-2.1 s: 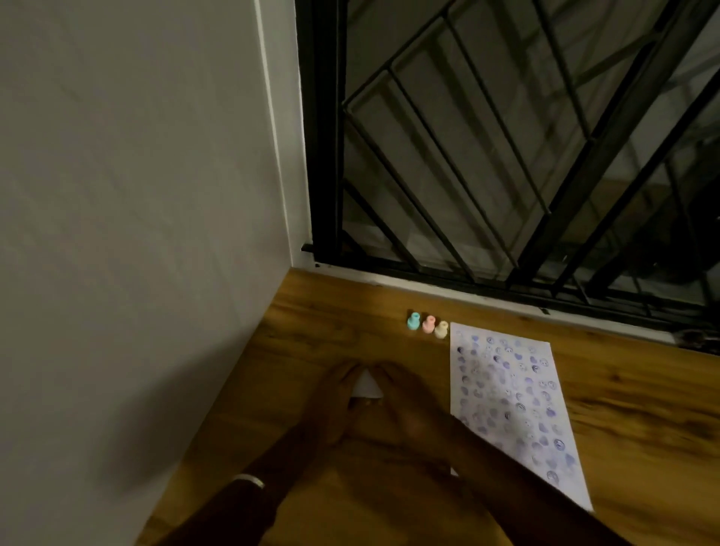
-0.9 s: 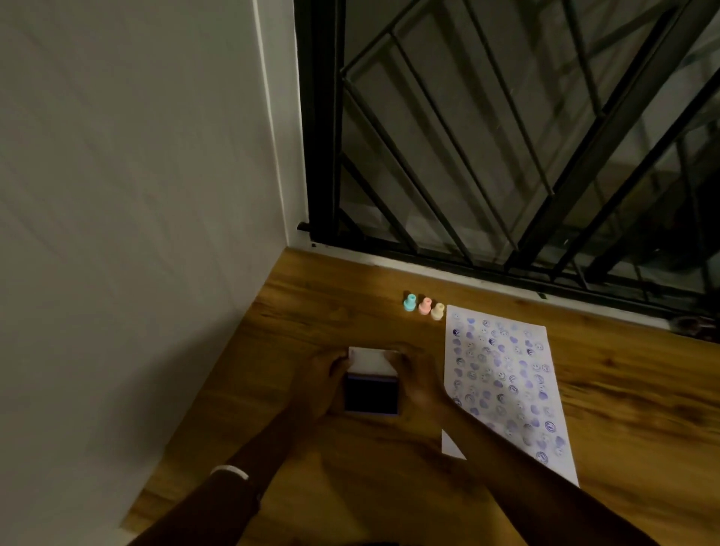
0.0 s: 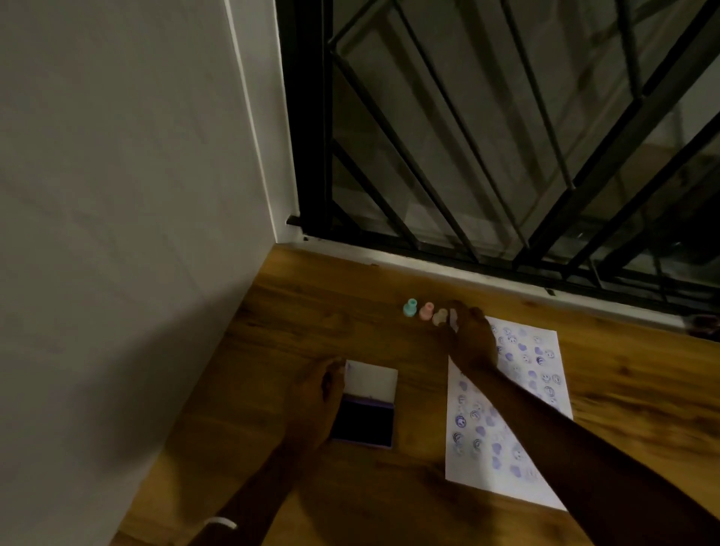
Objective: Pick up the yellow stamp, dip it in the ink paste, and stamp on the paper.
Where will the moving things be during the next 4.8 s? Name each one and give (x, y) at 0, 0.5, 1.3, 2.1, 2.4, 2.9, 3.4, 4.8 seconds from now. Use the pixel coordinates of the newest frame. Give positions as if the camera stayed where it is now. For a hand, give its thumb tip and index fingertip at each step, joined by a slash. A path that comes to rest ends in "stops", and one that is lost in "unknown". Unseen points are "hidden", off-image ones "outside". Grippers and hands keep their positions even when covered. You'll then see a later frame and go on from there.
purple ink pad box: (363, 422) (363, 422) (363, 422) (351, 429) (349, 426) (348, 425) (362, 430) (359, 422)
yellow stamp: (440, 317) (429, 347) (364, 455) (365, 420) (361, 424) (362, 427) (392, 427) (452, 466)
left hand: (341, 370)/(341, 358) (339, 370)/(343, 363) (364, 463)/(365, 451) (358, 450)/(338, 404) (359, 448)/(333, 403) (356, 457)/(325, 410) (359, 449)/(335, 402) (448, 486)/(445, 461)
right hand: (445, 323)/(452, 305) (428, 346)/(423, 350) (350, 460)/(356, 457) (362, 423)/(365, 406) (365, 437)/(362, 410) (360, 424)/(358, 399) (390, 434)/(391, 411) (455, 479)/(459, 456)

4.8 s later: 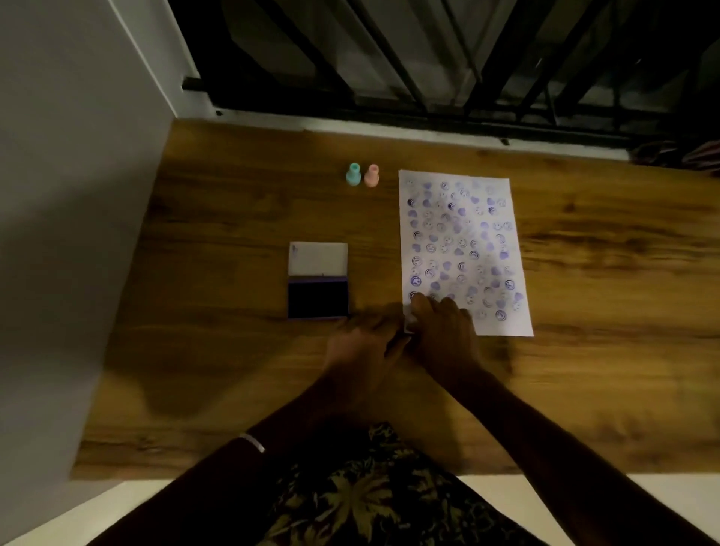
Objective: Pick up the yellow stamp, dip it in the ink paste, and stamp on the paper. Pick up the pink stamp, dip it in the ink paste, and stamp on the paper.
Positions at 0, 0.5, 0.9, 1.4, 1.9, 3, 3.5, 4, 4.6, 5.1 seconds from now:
yellow stamp: (409, 321) (413, 320) (432, 318) (389, 316) (371, 318) (388, 190) (387, 179) stops
pink stamp: (371, 176) (371, 176) (371, 176) (371, 176) (371, 176) (371, 176) (371, 176) (364, 182) (337, 282) (320, 301)
left hand: (406, 337)/(402, 318) (409, 337)/(400, 323) (410, 336)/(406, 316) (368, 307)/(385, 309) (366, 304)/(388, 312) (362, 247)/(371, 244) (374, 246)/(380, 242) (340, 232)/(352, 229) (326, 279)/(349, 278) (322, 300)/(331, 297)
right hand: (412, 331)/(415, 310) (410, 328)/(415, 304) (424, 323)/(433, 302) (386, 316)/(389, 312) (382, 330)/(373, 314) (395, 191)/(387, 185) (384, 193)/(390, 156) (373, 182)/(373, 173) (333, 281)/(336, 276) (315, 298)/(319, 304)

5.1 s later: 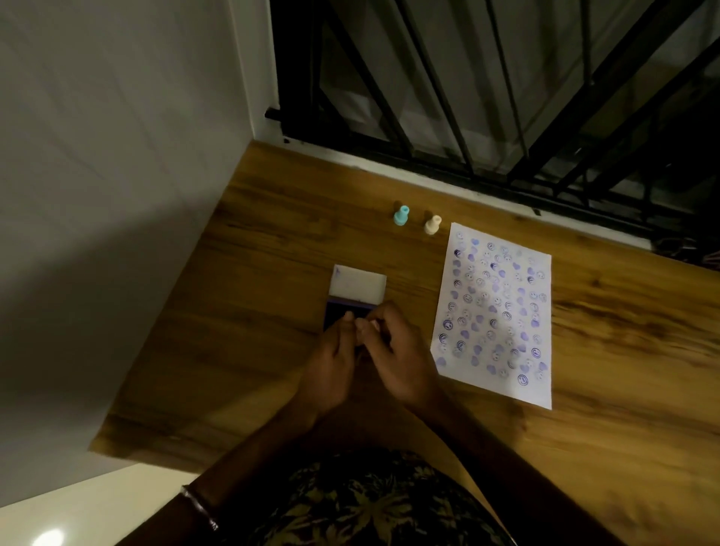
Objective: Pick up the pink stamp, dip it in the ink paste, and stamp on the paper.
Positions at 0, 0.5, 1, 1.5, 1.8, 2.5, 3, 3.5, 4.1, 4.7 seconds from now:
pink stamp: (362, 323) (361, 311) (350, 321) (351, 313) (383, 320) (457, 369) (452, 365) (454, 366) (437, 352) (403, 347)
pink stamp cap: hidden (311, 326) hidden hidden hidden hidden hidden hidden (395, 350) hidden
left hand: (366, 322)/(370, 321) (315, 321)/(327, 319) (346, 336)/(331, 296) (351, 336)/(341, 293) (354, 342)/(333, 289) (447, 386)/(439, 342) (446, 385)/(436, 345) (444, 387)/(435, 346) (403, 329)/(414, 339) (401, 312)/(424, 339)
right hand: (361, 319)/(364, 325) (357, 310)/(361, 303) (350, 342)/(350, 308) (350, 324)/(354, 302) (380, 323)/(385, 314) (452, 376)/(464, 366) (448, 373)/(458, 360) (449, 373)/(460, 359) (432, 354)/(435, 351) (409, 352)/(404, 341)

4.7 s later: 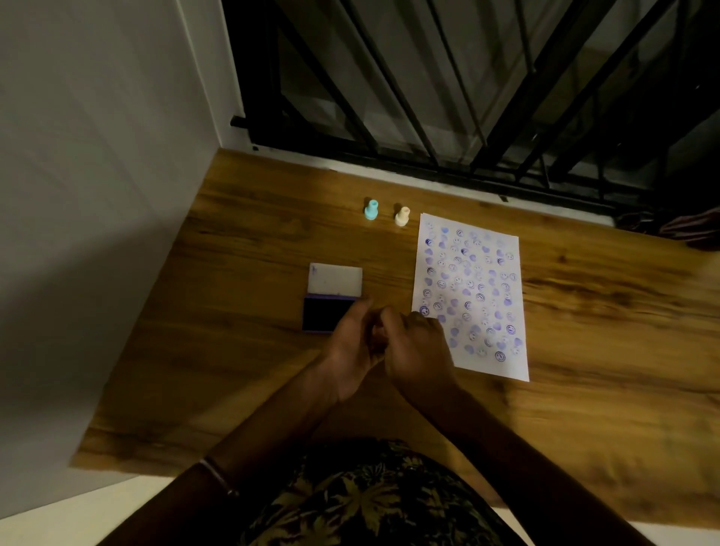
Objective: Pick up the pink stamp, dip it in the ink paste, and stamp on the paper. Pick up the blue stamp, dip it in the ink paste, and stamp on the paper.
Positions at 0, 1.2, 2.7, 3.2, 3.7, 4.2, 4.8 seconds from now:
pink stamp: (379, 332) (385, 209) stops
blue stamp: (371, 211) (371, 208) (356, 287) (336, 313) (336, 318) (392, 305) (460, 351)
blue stamp cap: hidden hidden (311, 295) (303, 315) (302, 315) (300, 316) hidden
left hand: (374, 299)/(398, 321) (380, 217)/(367, 198) (320, 297)/(316, 288) (315, 305)/(309, 308) (317, 307)/(309, 313) (317, 300)/(311, 311) (441, 352)/(425, 322)
right hand: (385, 337)/(380, 326) (388, 215)/(387, 206) (349, 292)/(350, 280) (344, 322)/(336, 298) (344, 328)/(335, 297) (388, 311)/(390, 299) (456, 359)/(461, 346)

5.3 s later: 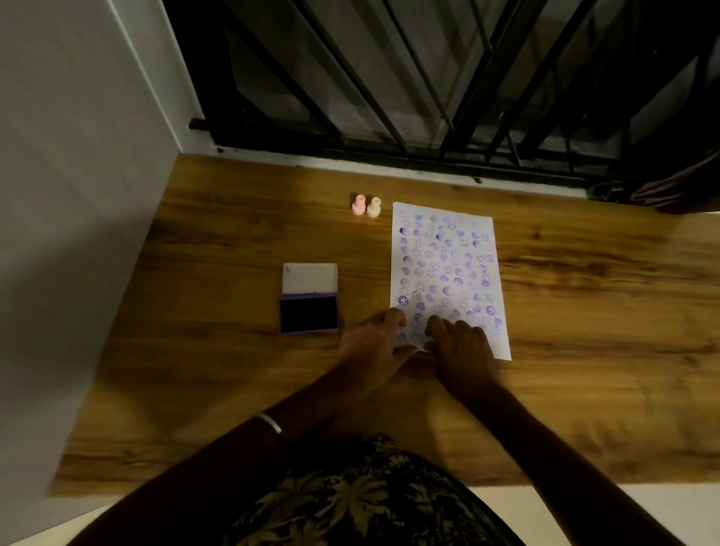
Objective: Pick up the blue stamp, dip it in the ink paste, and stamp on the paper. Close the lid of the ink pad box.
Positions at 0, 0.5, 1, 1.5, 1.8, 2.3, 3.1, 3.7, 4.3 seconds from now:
blue stamp: (430, 339) (429, 340) (434, 335) (415, 328) (366, 316) (361, 321) (361, 260) (338, 200) (339, 200)
left hand: (420, 347)/(402, 318) (418, 343)/(402, 316) (418, 344)/(401, 318) (364, 299)/(372, 301) (347, 300)/(367, 302) (349, 307)/(366, 306) (307, 264)/(308, 262) (304, 294)/(269, 262) (305, 294)/(270, 262)
right hand: (428, 348)/(432, 334) (428, 353)/(431, 334) (432, 344)/(436, 329) (405, 328)/(412, 322) (368, 319)/(368, 313) (372, 326)/(363, 312) (363, 263)/(360, 248) (347, 207)/(339, 186) (344, 210)/(341, 178)

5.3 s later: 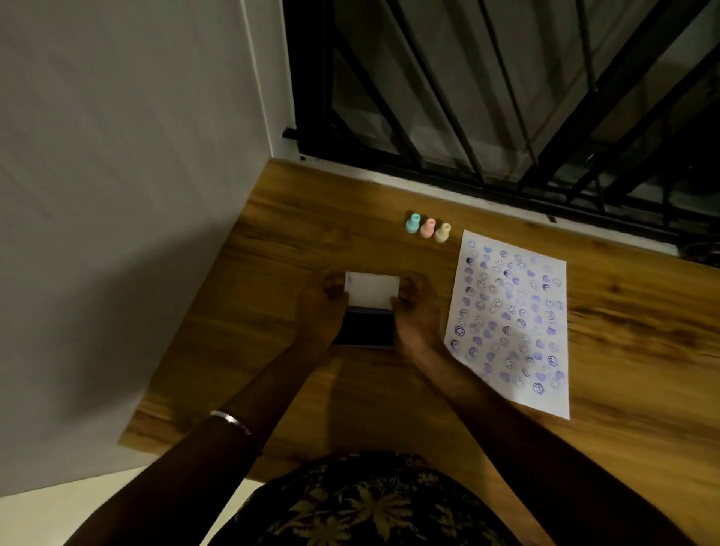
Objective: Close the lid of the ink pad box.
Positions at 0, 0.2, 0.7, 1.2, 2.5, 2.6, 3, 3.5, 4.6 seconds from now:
white ink pad lid: (371, 290) (373, 293) (366, 330) (367, 333) (363, 331) (364, 331) (367, 314) (365, 318) (372, 239)
purple ink pad box: (366, 329) (366, 329) (366, 329) hidden hidden hidden (367, 319) (365, 307) hidden
left hand: (343, 293)/(340, 272) (344, 291)/(343, 276) (333, 342)/(346, 338) (353, 349)/(352, 327) (355, 346)/(338, 312) (351, 346)/(335, 316) (348, 329)/(344, 307) (342, 336)/(342, 315) (344, 253)/(347, 242)
right hand: (393, 297)/(403, 272) (398, 293)/(400, 278) (397, 341)/(386, 332) (378, 357)/(378, 320) (375, 352)/(382, 312) (382, 350)/(389, 313) (388, 332)/(386, 308) (386, 338)/(386, 316) (399, 267)/(393, 243)

